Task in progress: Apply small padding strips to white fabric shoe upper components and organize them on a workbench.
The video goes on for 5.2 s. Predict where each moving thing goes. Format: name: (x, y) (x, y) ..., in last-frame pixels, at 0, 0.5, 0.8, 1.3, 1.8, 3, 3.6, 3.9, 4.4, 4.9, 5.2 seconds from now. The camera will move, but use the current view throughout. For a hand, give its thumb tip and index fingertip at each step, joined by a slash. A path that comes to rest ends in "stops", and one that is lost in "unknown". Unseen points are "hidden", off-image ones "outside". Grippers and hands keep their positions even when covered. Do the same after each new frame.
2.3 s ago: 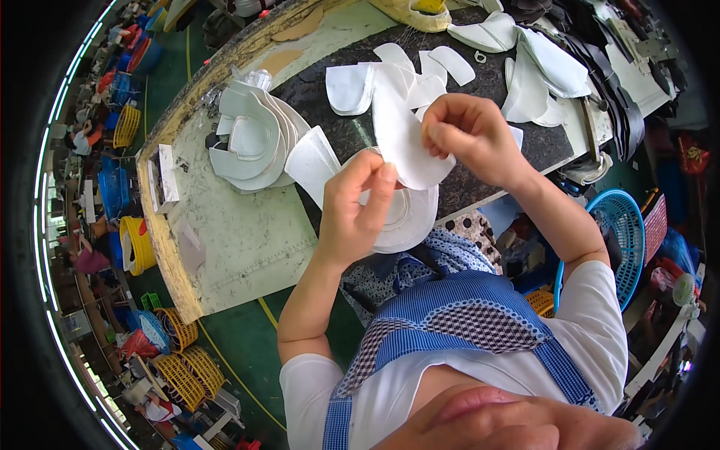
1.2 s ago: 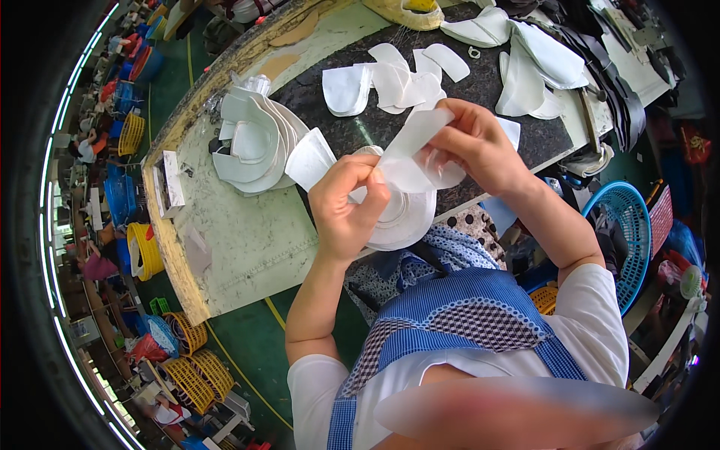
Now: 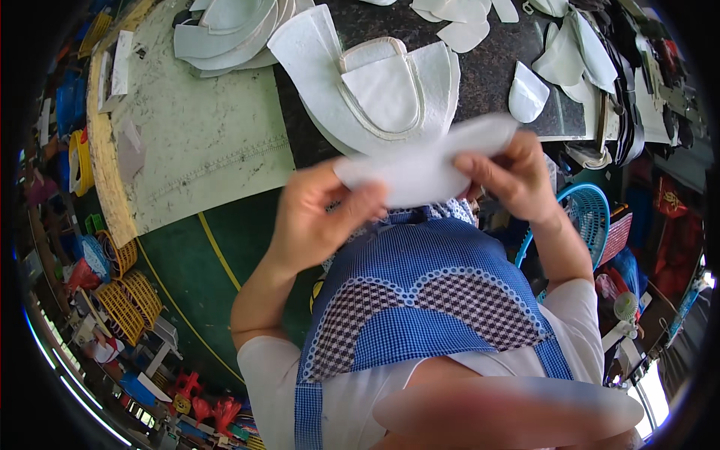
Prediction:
white half-moon padding piece: (422, 166) (402, 126) (409, 81) (402, 128) (402, 128) (402, 128) (402, 128) (402, 128) hidden hidden hidden
large winged white fabric piece: (594, 53) (594, 53) (594, 53) (583, 44) (425, 17) (503, 150) (496, 90) (463, 76) (397, 142) (387, 114) (391, 114)
left hand: (381, 190)/(388, 173) (372, 152)/(361, 117) (400, 170)/(402, 134) (396, 140)/(386, 131) (490, 94)/(498, 68) (492, 181)/(505, 181) (468, 93)/(450, 40) (416, 84)/(444, 11) (351, 165)/(346, 131) (344, 123)/(314, 91) (351, 128)/(307, 88)
right hand: (462, 161)/(451, 150) (418, 128)/(439, 133) (443, 136)/(445, 120) (582, 61)/(588, 58) (512, 36)/(494, 27) (524, 112)/(514, 118) (496, 136)/(526, 90) (553, 88)/(538, 20) (471, 140)/(473, 112) (452, 98)/(458, 89) (451, 99)/(458, 91)

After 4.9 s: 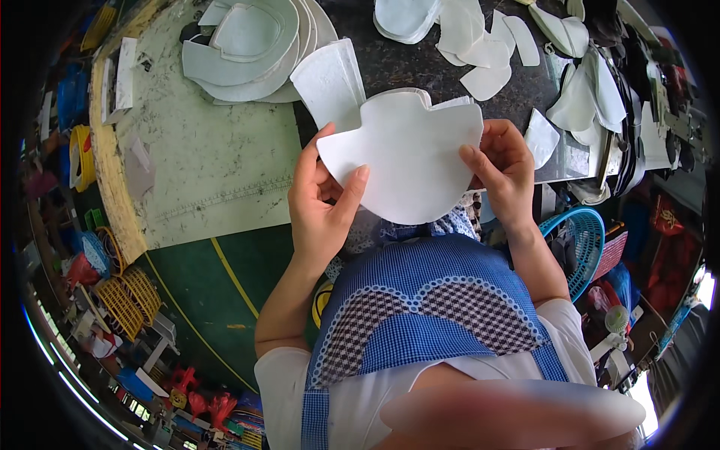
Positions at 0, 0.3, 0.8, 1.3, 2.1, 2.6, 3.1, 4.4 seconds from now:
large winged white fabric piece: (405, 157) (408, 157) (400, 155) (397, 144) (400, 146) hidden hidden hidden
U-shaped white shoe upper: (242, 37) (242, 37) (242, 37) (242, 37) (164, 17) (390, 142) (364, 126) (364, 126)
small D-shaped white pad: (541, 138) (541, 138) (541, 138) (541, 138) (541, 138) (530, 138) (529, 117) (483, 149)
left hand: (364, 168)/(333, 129) (369, 171)/(327, 125) (365, 169)/(319, 125) (319, 138)/(285, 108) (178, 38)/(150, 43) (422, 222)/(423, 178) (484, 183)/(491, 139) (493, 175)/(497, 161)
right hand: (468, 148)/(473, 135) (467, 146)/(473, 135) (459, 140)/(473, 121) (409, 226)/(378, 175) (539, 174)/(536, 164) (529, 144)/(539, 139) (540, 139)/(541, 134) (505, 132)/(490, 134)

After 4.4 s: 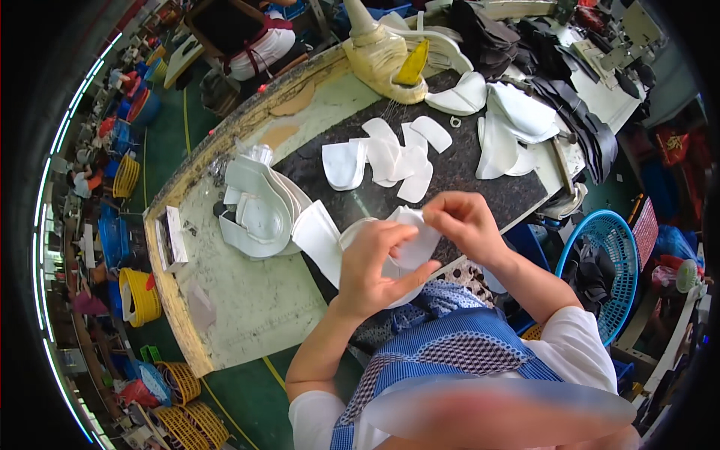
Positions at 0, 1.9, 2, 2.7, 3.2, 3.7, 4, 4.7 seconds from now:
small D-shaped white pad: (414, 236) (375, 257) (373, 248) stops
white half-moon padding piece: (496, 146) (496, 146) (497, 147) (383, 264) (405, 255) (398, 265) stops
large winged white fabric piece: (524, 112) (524, 112) (524, 112) hidden hidden (520, 102) (530, 96) (354, 216)
left hand: (424, 250)/(418, 241) (400, 318)/(405, 259) (401, 304)/(388, 250) (366, 287)/(349, 262) (409, 309)/(402, 274) (405, 303)/(389, 278) (399, 290)/(385, 268) (372, 200)/(378, 204)
right hand: (428, 216)/(422, 222) (509, 168)/(508, 157) (515, 143)/(513, 134) (414, 270)/(418, 271) (417, 265)/(434, 268) (514, 117)/(519, 104) (547, 98)/(547, 97) (389, 202)/(371, 188)

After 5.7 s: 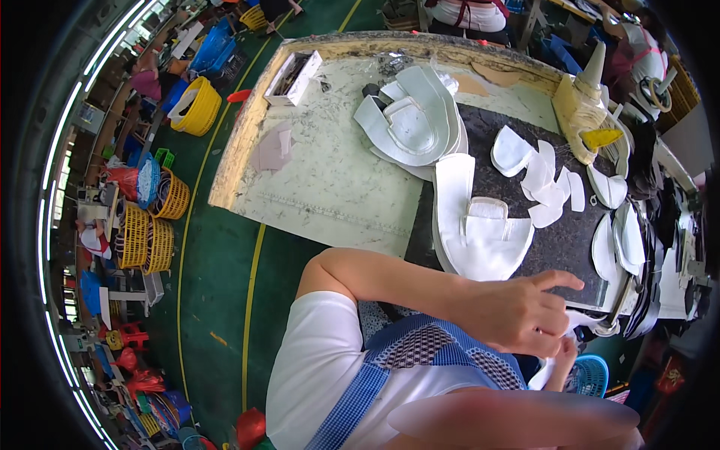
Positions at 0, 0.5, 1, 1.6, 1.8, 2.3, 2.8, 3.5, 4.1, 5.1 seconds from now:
stack of white shoe uppers: (478, 231) (478, 231) (478, 231) (478, 231) (478, 231) (478, 231) (478, 231) (488, 225) (346, 174) (334, 178)
large winged white fabric piece: (568, 332) (539, 253) (508, 194) (485, 246) (483, 247) (478, 244) (477, 242) (500, 233) (360, 174) (339, 179)
U-shaped white shoe upper: (409, 121) (409, 121) (409, 121) (409, 121) (409, 121) (409, 121) (409, 121) (409, 121) (409, 121) (475, 215)
left hand: (543, 350)/(540, 344) (537, 233)/(557, 189) (479, 179)/(487, 165) (451, 245)/(445, 220) (454, 242)/(442, 207) (451, 239)/(437, 202) (440, 218)/(438, 180) (477, 264)/(498, 241) (353, 217)/(363, 198) (476, 254)/(482, 247)
right hand: (564, 337)/(562, 339) (551, 260)/(560, 248) (583, 236)/(524, 225) (520, 262)/(524, 261) (515, 258)/(518, 259) (511, 253)/(516, 258) (461, 308)/(460, 253) (551, 258)/(521, 260) (431, 245)/(419, 223) (512, 166)/(520, 153)

